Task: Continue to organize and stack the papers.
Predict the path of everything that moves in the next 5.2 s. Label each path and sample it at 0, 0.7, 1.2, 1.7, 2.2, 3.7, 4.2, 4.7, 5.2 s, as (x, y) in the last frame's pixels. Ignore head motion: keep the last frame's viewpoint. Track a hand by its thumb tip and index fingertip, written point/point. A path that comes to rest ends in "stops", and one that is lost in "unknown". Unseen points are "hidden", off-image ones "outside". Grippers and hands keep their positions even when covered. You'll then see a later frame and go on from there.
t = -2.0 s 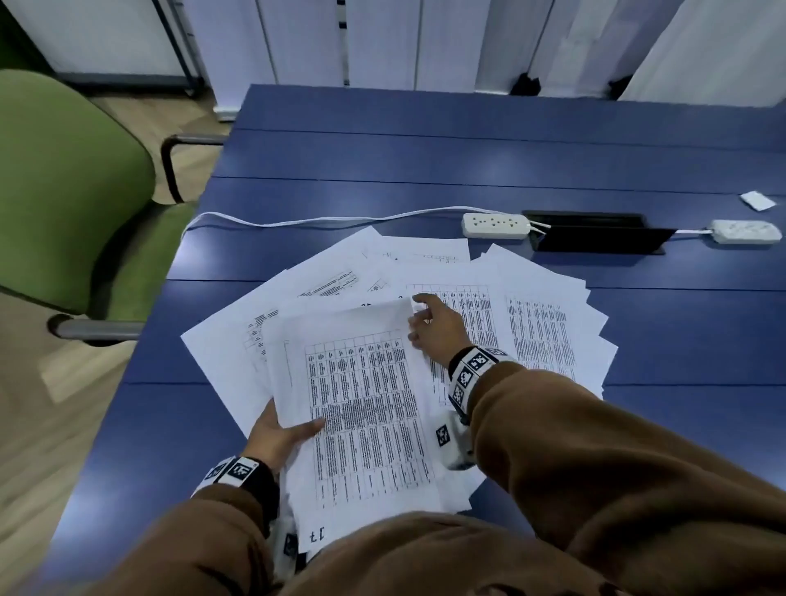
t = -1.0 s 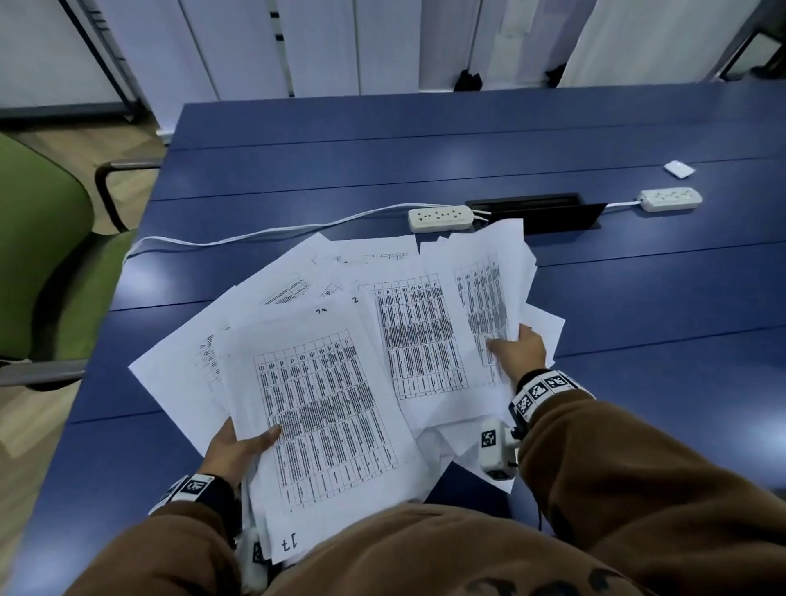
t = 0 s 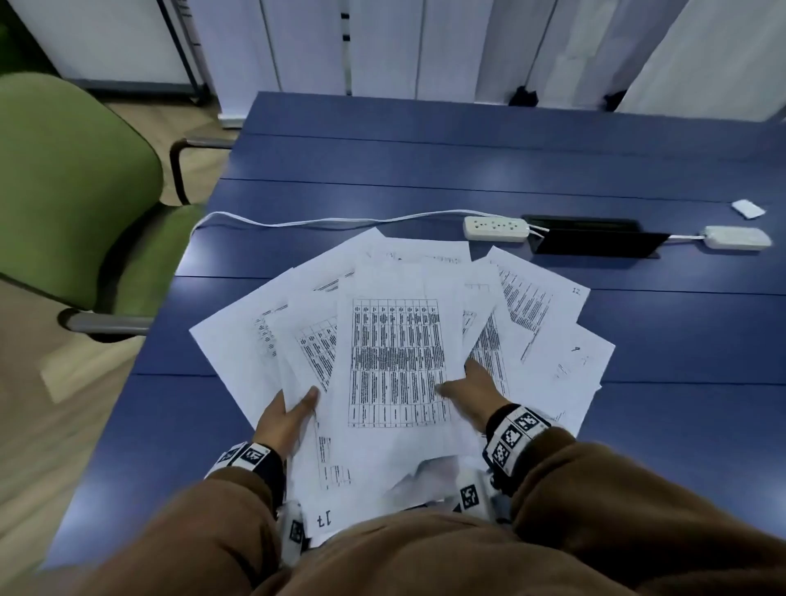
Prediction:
thick stack of printed papers: (350, 430) (350, 434) (366, 420) (388, 393) (430, 263) (445, 326) stops
bunch of printed table sheets: (399, 362) (394, 376) (400, 391) hidden hidden hidden hidden hidden hidden
left hand: (315, 380)/(302, 376) (306, 393)/(309, 387) (321, 371)/(302, 377) (358, 394)/(326, 360) (383, 308)/(358, 293) (341, 231)/(337, 239) (377, 255)/(359, 245) (405, 314)/(393, 272) (410, 311)/(385, 268)
right hand: (437, 388)/(445, 367) (473, 353)/(479, 358) (480, 366)/(479, 369) (430, 350)/(451, 352) (479, 301)/(496, 287) (522, 280)/(534, 245) (530, 274)/(554, 244) (514, 284)/(535, 248) (509, 291)/(545, 242)

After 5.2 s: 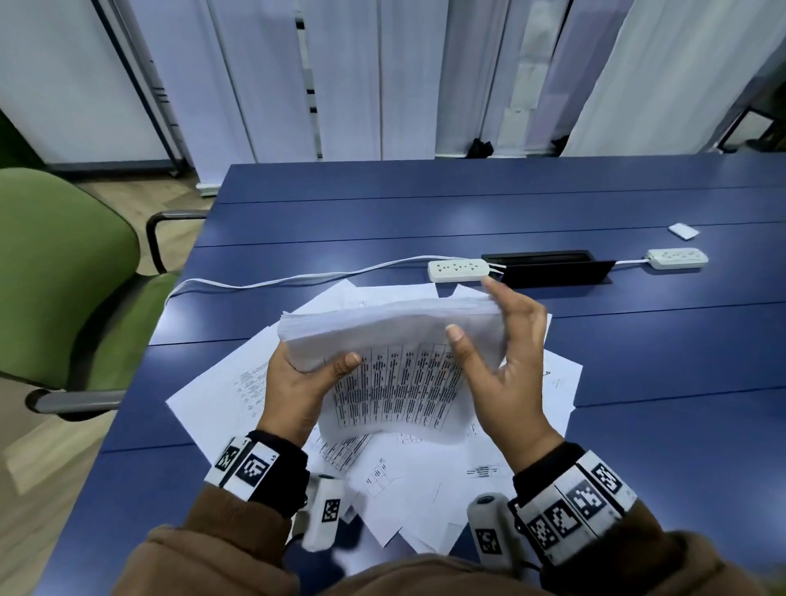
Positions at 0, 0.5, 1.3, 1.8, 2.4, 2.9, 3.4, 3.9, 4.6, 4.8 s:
thick stack of printed papers: (395, 371) (401, 370) (402, 367) (313, 396) (303, 449) (303, 450) (305, 454) (306, 450) (350, 455) (357, 461)
bunch of printed table sheets: (432, 375) (432, 375) (432, 375) (432, 375) (424, 378) (412, 379) (431, 347) (472, 333) (573, 202) (477, 269)
left hand: (359, 361)/(341, 322) (357, 364)/(337, 325) (373, 400)/(358, 371) (283, 426)/(275, 420) (281, 470)/(238, 473) (279, 474)/(248, 469) (275, 484)/(262, 469) (276, 476)/(257, 468) (317, 473)/(295, 415) (314, 437)/(328, 438)
right hand: (449, 333)/(474, 287) (461, 332)/(478, 288) (431, 393)/(441, 360) (462, 372)/(475, 362) (466, 412)/(516, 407) (449, 409)/(458, 406) (513, 365)/(508, 358) (570, 328)/(561, 315) (706, 218)/(705, 206) (568, 287)/(572, 276)

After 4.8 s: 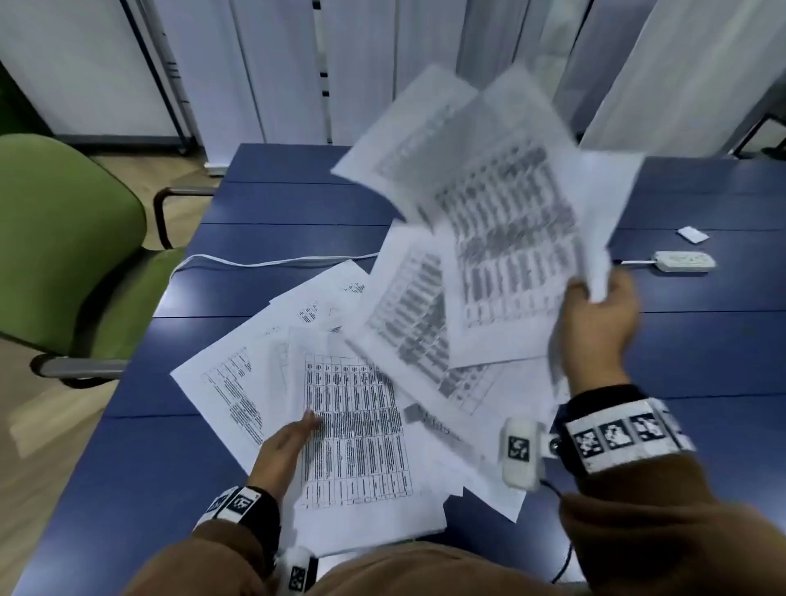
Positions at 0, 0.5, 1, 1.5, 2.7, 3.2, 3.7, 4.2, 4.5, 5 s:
thick stack of printed papers: (354, 440) (335, 496) (340, 487) (373, 435) (364, 434) (357, 437) (351, 434) (356, 423) (361, 425) (361, 418)
bunch of printed table sheets: (485, 252) (395, 389) (398, 396) (383, 426) hidden hidden hidden hidden hidden hidden
few printed table sheets: hidden hidden hidden (471, 347) (386, 308) (466, 275) (454, 347) stops
left hand: (312, 414)/(327, 416) (309, 421)/(296, 429) (307, 423)/(294, 432) (314, 404)/(303, 432) (325, 408)/(306, 425) (312, 418)/(289, 414) (288, 392)/(289, 401) (315, 414)/(288, 417) (302, 422)/(279, 415) (313, 425)/(277, 402)
right hand: (573, 278)/(579, 267) (462, 421)/(479, 390) (485, 367)/(475, 371) (441, 369)/(437, 377) (473, 363)/(435, 361) (543, 297)/(544, 260) (442, 448)/(428, 438) (466, 382)/(468, 383) (455, 392)/(461, 391) (452, 404)/(453, 413)

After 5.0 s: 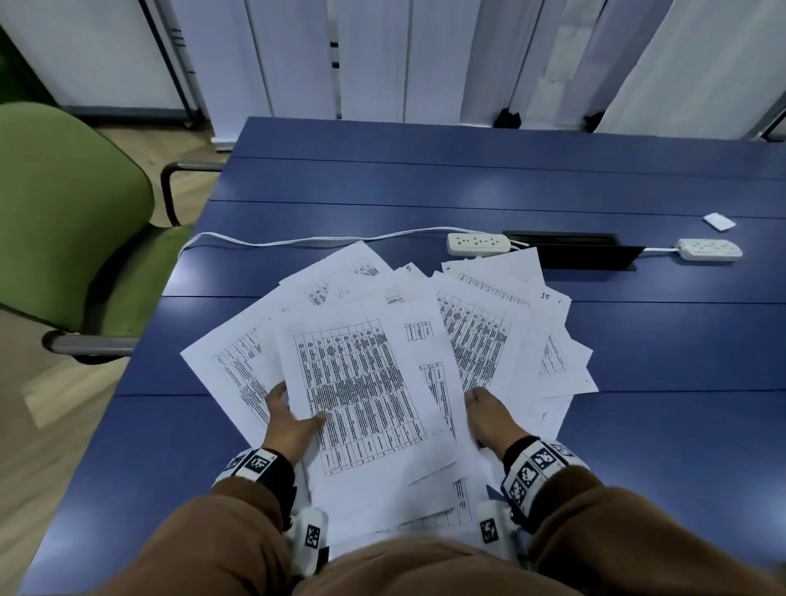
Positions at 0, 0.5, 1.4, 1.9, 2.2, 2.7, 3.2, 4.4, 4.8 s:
thick stack of printed papers: (371, 403) (406, 369) (414, 314) (406, 337) (410, 335) (407, 335) (350, 380) (365, 407) (370, 399)
few printed table sheets: (474, 339) (474, 339) hidden hidden hidden hidden (461, 359) (380, 384) (370, 387)
left hand: (323, 408)/(286, 385) (370, 398)/(363, 349) (384, 309)/(325, 264) (321, 256)/(324, 259) (337, 264)/(331, 270) (377, 377)/(376, 363) (332, 402)/(310, 409) (319, 380)/(310, 382) (317, 392)/(290, 396)
right hand: (464, 391)/(464, 400) (428, 387)/(439, 372) (460, 296)/(569, 218) (454, 303)/(465, 268) (495, 294)/(511, 259) (438, 364)/(453, 338) (525, 373)/(563, 380) (418, 372)/(431, 363) (463, 394)/(467, 396)

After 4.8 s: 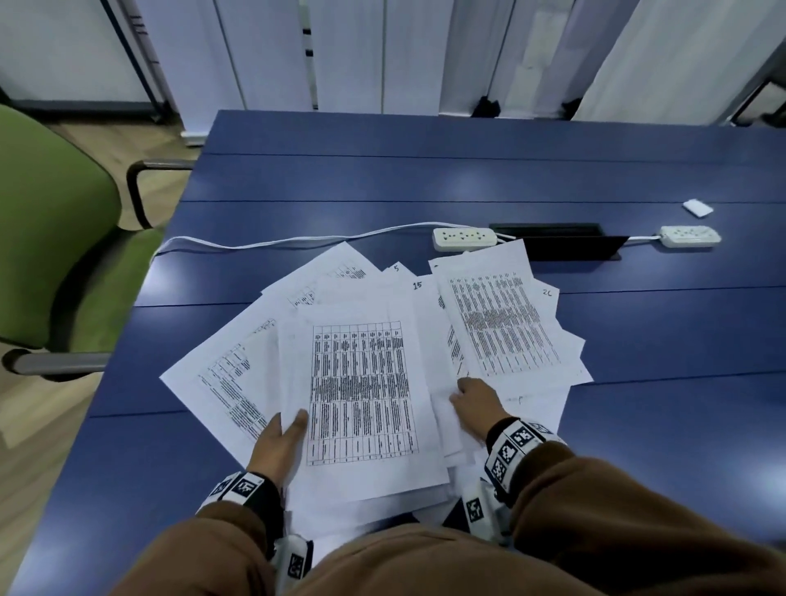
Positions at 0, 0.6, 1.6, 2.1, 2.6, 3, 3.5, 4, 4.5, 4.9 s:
thick stack of printed papers: (361, 406) (363, 410) (364, 410) (365, 417) (361, 443) (382, 421) (371, 404) (399, 296) (410, 338) (409, 344)
bunch of numbered printed sheets: (501, 322) (506, 323) (536, 255) (467, 273) (402, 372) (384, 414) hidden hidden hidden hidden
left hand: (306, 402)/(278, 406) (336, 425)/(298, 400) (336, 432)/(299, 406) (321, 422)/(322, 391) (319, 406)/(322, 424) (318, 422)/(323, 426) (338, 416)/(313, 384) (346, 351)/(342, 334) (366, 308)/(316, 266) (316, 264)/(308, 266)
right hand: (456, 395)/(460, 398) (552, 356)/(582, 349) (603, 284)/(593, 288) (528, 311)/(527, 306) (458, 419)/(465, 415) (453, 389)/(456, 394) (412, 403)/(427, 386) (458, 324)/(479, 325) (452, 299)/(539, 211) (471, 298)/(480, 262)

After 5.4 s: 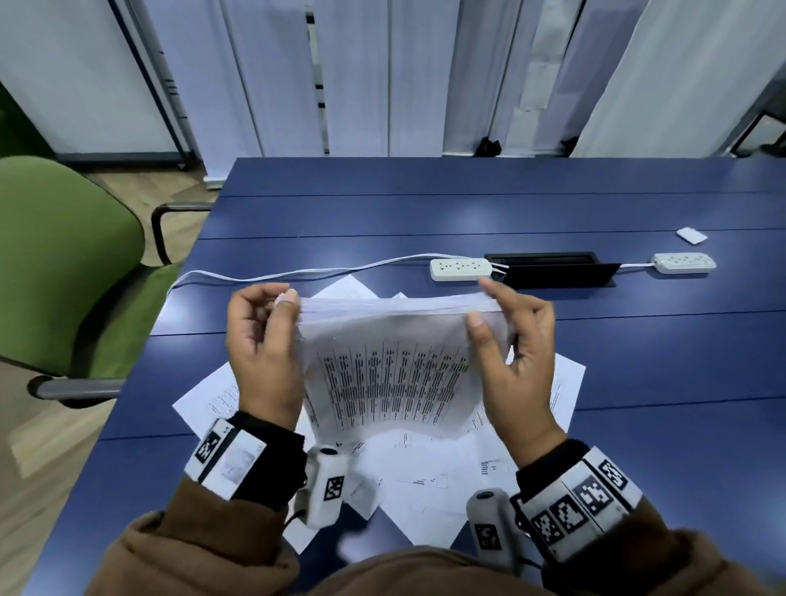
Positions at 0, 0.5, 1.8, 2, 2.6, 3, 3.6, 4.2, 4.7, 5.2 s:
thick stack of printed papers: (391, 369) (393, 370) (403, 367) (403, 366) (409, 359) (313, 409) (303, 449) (307, 444) (313, 452) (335, 456)
bunch of sheets marked 21: hidden hidden hidden hidden hidden (393, 364) (393, 364) (378, 358) (441, 259) (375, 421)
left hand: (295, 294)/(290, 292) (326, 347)/(313, 305) (368, 353)/(336, 326) (365, 359)/(334, 319) (371, 399)/(368, 382) (286, 435)/(280, 429) (283, 468)/(257, 483) (275, 468)/(240, 472) (286, 463)/(266, 468) (283, 414)/(298, 424)
right hand: (469, 318)/(478, 281) (501, 324)/(471, 314) (453, 341)/(478, 290) (454, 339)/(473, 294) (443, 380)/(450, 358) (489, 387)/(517, 377) (468, 370)/(491, 358) (386, 385)/(400, 389) (494, 275)/(502, 265) (442, 421)/(445, 398)

